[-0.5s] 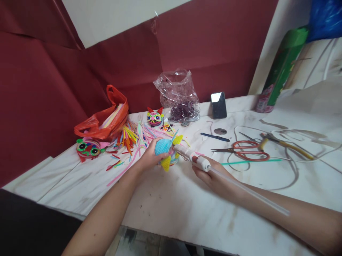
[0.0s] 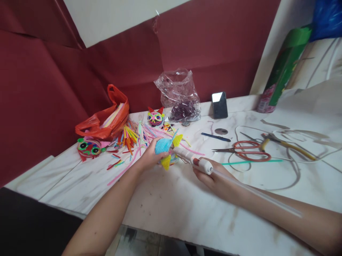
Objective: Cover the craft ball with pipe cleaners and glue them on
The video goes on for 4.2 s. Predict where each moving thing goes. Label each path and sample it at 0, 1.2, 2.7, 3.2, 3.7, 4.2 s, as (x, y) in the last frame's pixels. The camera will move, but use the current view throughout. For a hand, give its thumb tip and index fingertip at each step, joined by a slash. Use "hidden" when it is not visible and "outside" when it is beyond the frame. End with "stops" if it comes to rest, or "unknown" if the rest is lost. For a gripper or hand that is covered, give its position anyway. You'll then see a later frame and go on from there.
right hand: (196, 169)/(195, 172) (196, 170)/(194, 176) (197, 166)/(191, 165) (196, 169)/(195, 172) (196, 169)/(194, 174) (197, 168)/(194, 175)

